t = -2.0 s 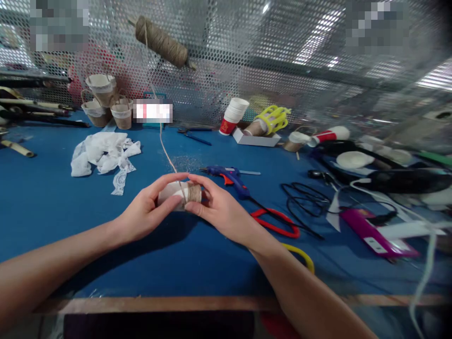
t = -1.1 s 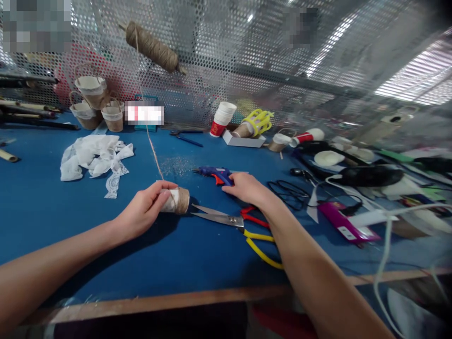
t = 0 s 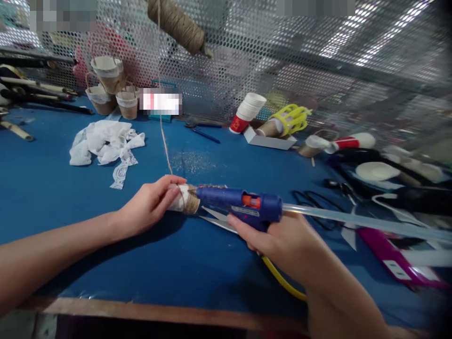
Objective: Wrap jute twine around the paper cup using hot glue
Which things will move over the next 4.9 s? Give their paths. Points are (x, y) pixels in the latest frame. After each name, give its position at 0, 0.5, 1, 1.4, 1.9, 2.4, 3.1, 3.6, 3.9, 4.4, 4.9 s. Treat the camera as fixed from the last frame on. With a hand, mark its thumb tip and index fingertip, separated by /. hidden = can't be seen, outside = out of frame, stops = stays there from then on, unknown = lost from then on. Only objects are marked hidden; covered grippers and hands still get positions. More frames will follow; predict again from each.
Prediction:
blue hot glue gun: (244, 204) (242, 208) (242, 210) (242, 211) (240, 218) (242, 212) (239, 219) (244, 211) (243, 207) (245, 208) (246, 210)
right hand: (232, 216)/(239, 233) (235, 217)/(230, 223) unknown

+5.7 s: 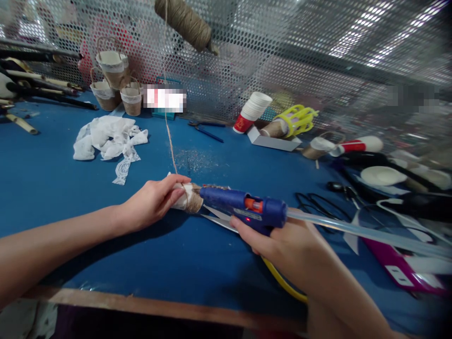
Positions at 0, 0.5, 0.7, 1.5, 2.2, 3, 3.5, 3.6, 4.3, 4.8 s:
twine-wrapped paper cup: (187, 198) (187, 198) (187, 198) (187, 195) (186, 196) (186, 197) (187, 198) (189, 199) (193, 209) (191, 213)
blue hot glue gun: (248, 207) (248, 210) (247, 212) (244, 220) (246, 215) (244, 215) (261, 168) (256, 166) (244, 180) (244, 180)
jute twine strand: (172, 150) (172, 150) (172, 150) (172, 150) (172, 150) (172, 150) (175, 150) (176, 150) (180, 151) (209, 155)
left hand: (181, 189)/(189, 183) (180, 189)/(189, 183) (180, 189)/(189, 183) (181, 187)/(188, 181) (181, 187)/(187, 181) (181, 188)/(187, 182) (180, 193)/(189, 185) (180, 196)/(191, 186) (183, 209)/(197, 199) (189, 204)/(193, 191)
right hand: (260, 217)/(236, 220) (256, 219)/(235, 222) (260, 221)/(236, 224) (244, 226)/(239, 238) (250, 221)/(235, 230) (248, 222)/(237, 232) (250, 173)/(255, 181) (244, 168)/(248, 182) (175, 178)/(177, 182) (199, 178)/(205, 184)

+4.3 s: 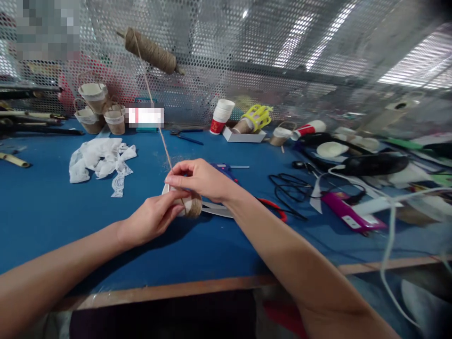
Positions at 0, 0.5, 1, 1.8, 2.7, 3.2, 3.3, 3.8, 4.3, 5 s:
twine-wrapped paper cup: (186, 203) (185, 207) (187, 208) (188, 212) (184, 210) (184, 201) (184, 201) (175, 206) (173, 205) (181, 211)
jute twine strand: (167, 158) (191, 158) (195, 159) (191, 165) (187, 167) (189, 161) (189, 161) (177, 166) (173, 163) (167, 144)
left hand: (178, 206)/(188, 195) (183, 200)/(185, 189) (182, 205)/(187, 190) (182, 211)/(189, 195) (181, 200)/(185, 192) (182, 202)/(184, 182) (183, 202)/(183, 180) (183, 198)/(180, 186) (180, 199)/(177, 189) (185, 210)/(186, 193)
right hand: (167, 180)/(169, 183) (186, 176)/(192, 181) (188, 175)/(197, 183) (184, 180)/(193, 190) (185, 184)/(196, 194) (188, 179)/(197, 189) (188, 180)/(197, 189) (180, 189)/(184, 196) (176, 189)/(181, 195) (148, 92)/(148, 104)

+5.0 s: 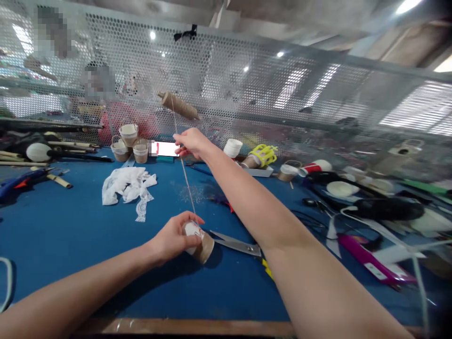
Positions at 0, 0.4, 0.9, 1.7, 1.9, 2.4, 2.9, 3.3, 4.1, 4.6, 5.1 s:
twine-wrapped paper cup: (198, 242) (203, 257) (208, 287) (193, 229) (193, 229) (195, 230) stops
blue hot glue gun: (220, 198) (220, 198) (220, 198) (231, 203) (233, 202) (248, 209) (250, 229) (248, 232) (251, 238) stops
jute twine strand: (186, 177) (175, 180) (178, 191) stops
left hand: (203, 241)/(202, 225) (209, 262)/(213, 241) (215, 292)/(227, 263) (197, 229)/(198, 212) (198, 229)/(199, 214) (198, 229)/(195, 222) (200, 229)/(193, 224) (199, 230)/(193, 223) (199, 233)/(199, 224) stops
right hand: (175, 137)/(173, 145) (182, 197)/(172, 201) (191, 230)/(178, 223) (232, 209)/(233, 207) (239, 211)/(238, 206) (237, 220)/(237, 227) (239, 240)/(260, 262) (240, 243)/(254, 263) (243, 244)/(248, 254) stops

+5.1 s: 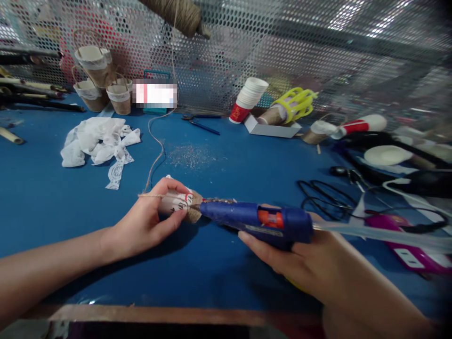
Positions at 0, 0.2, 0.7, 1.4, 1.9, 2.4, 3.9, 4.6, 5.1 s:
blue hot glue gun: (262, 223) (263, 216) (264, 215) (256, 205) (258, 205) (260, 209) (260, 218) (258, 204) (251, 200)
right hand: (247, 227)/(249, 238) (251, 225)/(248, 237) (249, 224)/(251, 239) (243, 217)/(277, 247) (244, 219)/(270, 243) (247, 222)/(276, 256) (246, 232)/(266, 254) (243, 219)/(271, 242) (236, 215)/(267, 233)

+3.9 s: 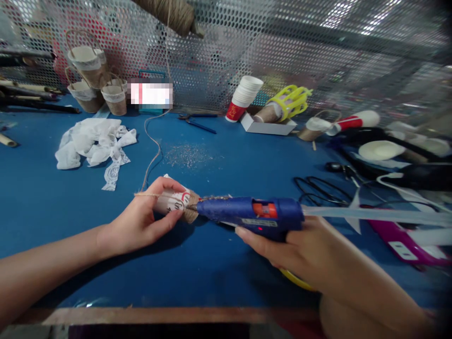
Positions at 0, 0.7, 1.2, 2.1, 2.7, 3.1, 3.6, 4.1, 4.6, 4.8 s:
blue hot glue gun: (256, 215) (254, 201) (247, 198) (253, 202) (257, 212) (257, 207) (257, 214) (258, 208) (249, 197) (243, 195)
right hand: (242, 229)/(262, 251) (239, 216)/(267, 238) (232, 212)/(262, 230) (238, 217)/(275, 246) (242, 227)/(272, 255) (244, 222)/(263, 245) (243, 227)/(273, 251) (243, 223)/(268, 246) (231, 212)/(263, 230) (228, 209)/(248, 224)

